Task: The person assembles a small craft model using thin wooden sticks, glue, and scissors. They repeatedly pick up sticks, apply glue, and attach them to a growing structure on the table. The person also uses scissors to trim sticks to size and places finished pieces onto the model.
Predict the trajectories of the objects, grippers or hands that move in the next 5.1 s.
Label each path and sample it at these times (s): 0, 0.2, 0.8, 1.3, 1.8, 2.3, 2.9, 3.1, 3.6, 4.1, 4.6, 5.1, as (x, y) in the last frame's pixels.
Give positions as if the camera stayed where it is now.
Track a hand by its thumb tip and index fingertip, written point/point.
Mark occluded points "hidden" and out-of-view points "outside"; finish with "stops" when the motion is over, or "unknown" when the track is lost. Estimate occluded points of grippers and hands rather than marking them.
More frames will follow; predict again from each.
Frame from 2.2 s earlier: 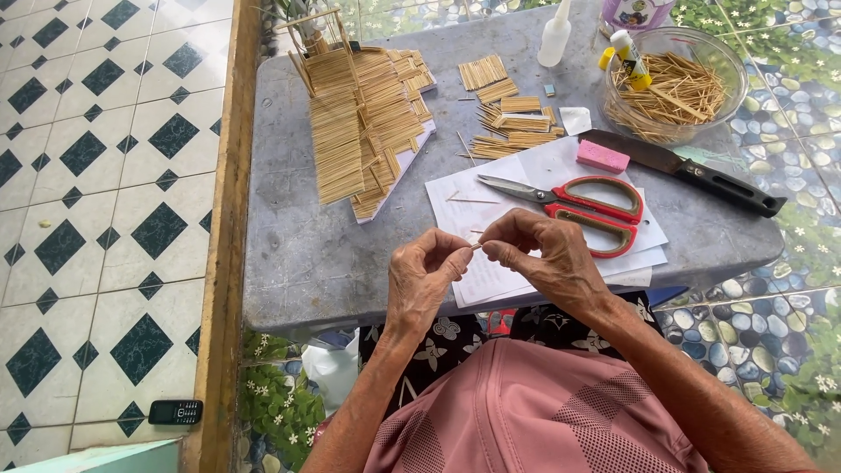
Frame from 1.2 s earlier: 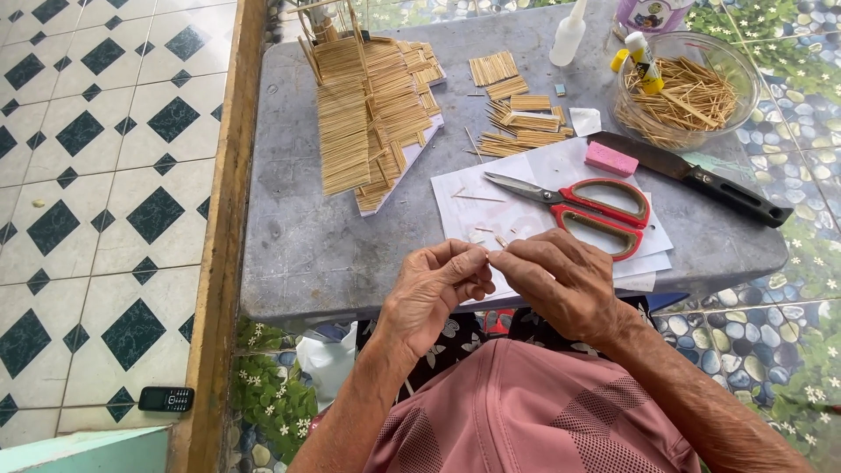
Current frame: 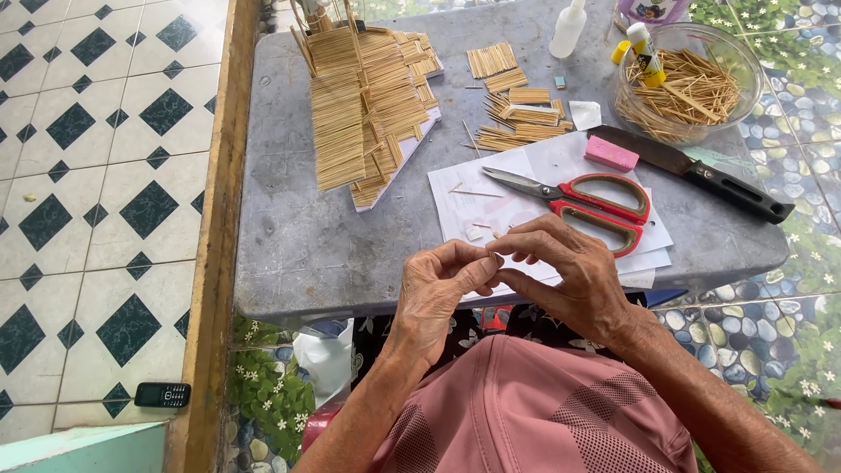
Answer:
red-handled scissors: (572, 202) (572, 202) (572, 202) (572, 202) (574, 205) (572, 275) (551, 293) (551, 294) (555, 306) (560, 306) (565, 301) (569, 219)
small piece of glued toothpicks: (495, 256) (496, 258) (494, 258) (495, 267) (492, 257) (493, 257) (496, 270) (495, 271) (497, 280) (502, 283) (508, 285) (500, 273)
left hand: (499, 257)/(497, 257) (498, 260)/(496, 259) (497, 266)/(494, 263) (495, 270)/(496, 264) (492, 261)/(491, 258) (493, 262)/(491, 261) (500, 273)/(503, 272) (496, 276)/(499, 277) (496, 288)/(502, 282) (501, 296)/(508, 292) (508, 297)/(507, 297) (498, 282)/(492, 283)
right hand: (494, 271)/(491, 247) (494, 275)/(492, 249) (500, 256)/(500, 252) (533, 234)/(532, 230) (593, 229)/(599, 203) (568, 328)/(584, 281) (536, 345)/(553, 288) (535, 343)/(550, 295) (548, 323)/(563, 307) (554, 338)/(567, 302) (551, 340)/(578, 313) (571, 237)/(580, 208)

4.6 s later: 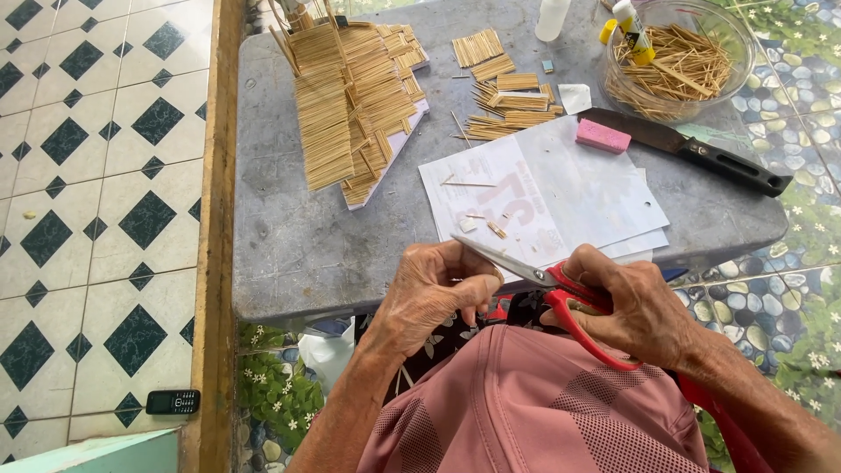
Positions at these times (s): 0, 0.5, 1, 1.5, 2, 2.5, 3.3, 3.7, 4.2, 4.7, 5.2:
red-handled scissors: (559, 286) (560, 203) stops
small piece of glued toothpicks: (497, 273) (489, 262) (498, 275) (497, 272) (491, 244) (485, 247) (456, 233) (439, 222) (437, 221) (438, 220) (445, 219)
left hand: (497, 285)/(497, 285) (488, 270)/(482, 272) (503, 288)/(497, 290) (498, 279)/(495, 278) (494, 256)/(485, 246) (481, 243)/(482, 244) (453, 231)/(451, 235) (436, 223)/(436, 228) (435, 221)/(434, 227) (436, 220)/(436, 226) (411, 208)/(425, 209)
right hand: (545, 326)/(572, 297) (562, 222)/(570, 192) (503, 272)/(498, 270) (499, 268)/(513, 271) (500, 239)/(504, 241) (489, 247)/(493, 247) (458, 238)/(456, 223) (449, 225)/(448, 238) (444, 227)/(442, 237) (445, 227)/(449, 235) (451, 221)/(456, 226)

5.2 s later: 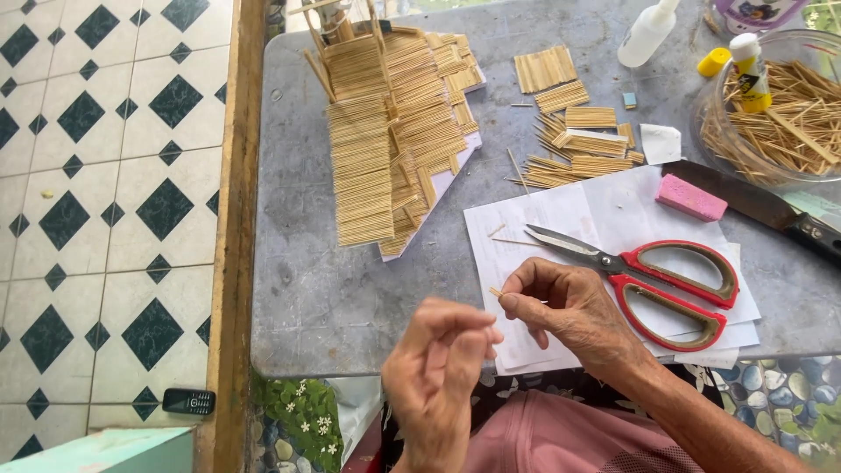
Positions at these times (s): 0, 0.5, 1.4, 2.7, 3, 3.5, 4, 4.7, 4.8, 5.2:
small piece of glued toothpicks: (495, 292) (499, 287) (503, 306) (480, 293) (495, 303) (494, 296) (490, 297) (490, 297) (491, 297) (526, 341)
left hand: (471, 322)/(485, 315) (483, 375)/(501, 355) (500, 306)/(495, 308) (479, 296)/(480, 304) (493, 311)/(493, 315) (489, 301)/(492, 301) (487, 308)/(489, 313) (486, 306)/(486, 314) (484, 304)/(481, 311) (499, 337)/(509, 336)
right hand: (502, 296)/(508, 302) (509, 294)/(511, 297) (516, 310)/(521, 310) (496, 285)/(490, 279) (498, 296)/(483, 295) (496, 289)/(503, 296) (506, 278)/(496, 286) (502, 288)/(498, 293) (503, 287)/(503, 302) (528, 322)/(537, 347)

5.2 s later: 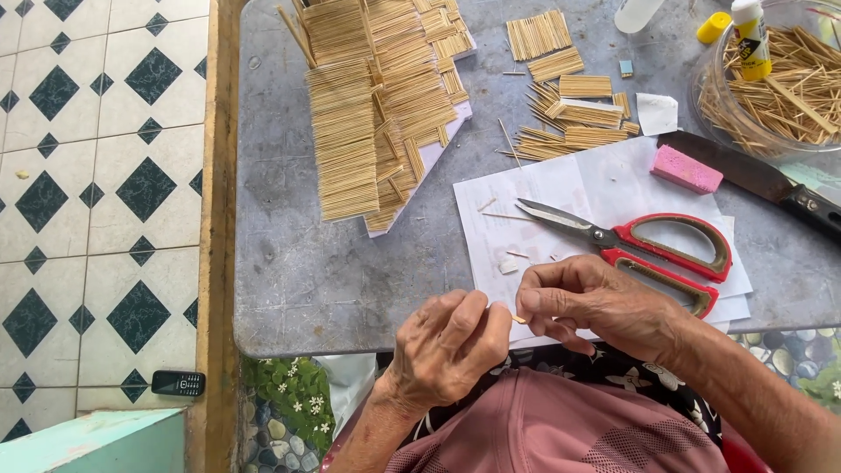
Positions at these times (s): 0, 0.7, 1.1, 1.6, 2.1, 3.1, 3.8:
small piece of glued toothpicks: (518, 319) (525, 337) (512, 304) (504, 308) (505, 310) (500, 275) (495, 261)
left hand: (490, 315)/(500, 314) (500, 340)/(522, 333) (513, 305)/(508, 303) (501, 298)/(498, 308) (501, 298)/(498, 305) (495, 263)/(493, 271) (489, 251)/(488, 257)
right hand: (520, 301)/(529, 326) (532, 339)/(548, 351) (518, 312)/(532, 332) (521, 302)/(516, 309) (519, 313)/(510, 283) (500, 285)/(490, 252) (494, 264)/(497, 269)

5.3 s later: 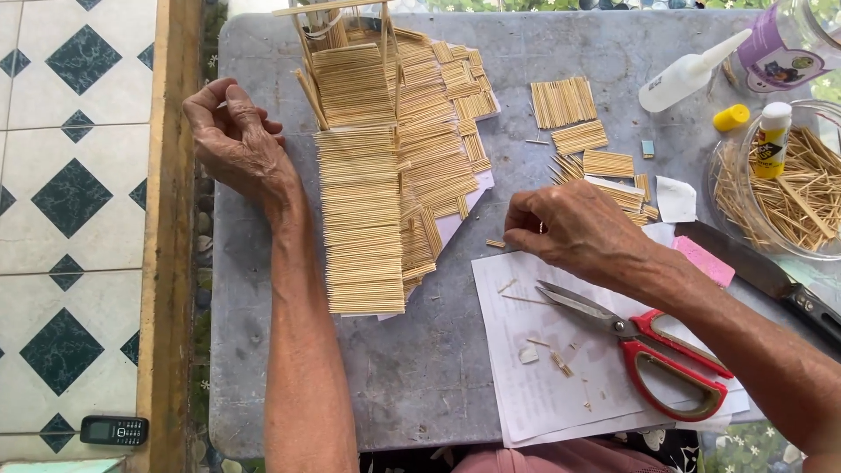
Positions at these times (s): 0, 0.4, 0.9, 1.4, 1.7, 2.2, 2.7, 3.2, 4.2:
short cut toothpick: (537, 343) (537, 343) (537, 343) (539, 347) (549, 321) (480, 201) (474, 204) (477, 193) (474, 197)
left hand: (226, 92)/(236, 90) (232, 102)/(237, 95) (236, 101)/(245, 96) (239, 99)/(246, 97) (240, 96)/(248, 92) stops
right hand: (509, 240)/(519, 242) (551, 297)/(556, 295) (551, 315)/(553, 310) (552, 346)/(557, 346) (563, 332)/(563, 326) (490, 211)/(493, 206) (479, 210)/(477, 197) (472, 200)/(470, 190) (475, 206)/(469, 186)

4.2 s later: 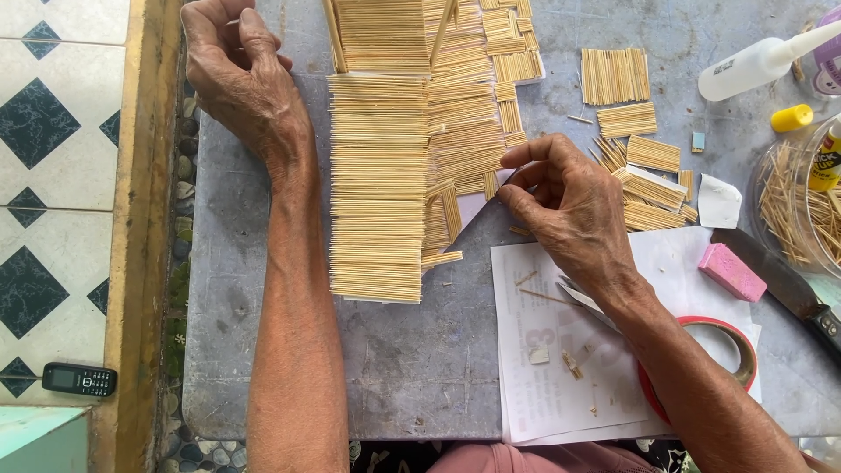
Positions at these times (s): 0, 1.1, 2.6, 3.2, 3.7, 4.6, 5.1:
red-handled scissors: (654, 339) (654, 339) (654, 339) (654, 339) (658, 345) (633, 406) (623, 403)
short cut toothpick: (507, 179) (539, 230) (679, 415) (711, 455) (639, 405) hidden hidden
left hand: (241, 11)/(248, 11) (244, 15)/(252, 9) (640, 458)/(592, 383) (680, 433)/(688, 440) (630, 405)/(622, 395) (611, 405)/(612, 406) (624, 413)/(622, 415)
right hand: (508, 190)/(504, 166) (549, 233)/(534, 227) (682, 414)/(694, 401) (681, 424)/(684, 397) (710, 410)/(716, 376) outside/(682, 412) (623, 454)/(668, 420)

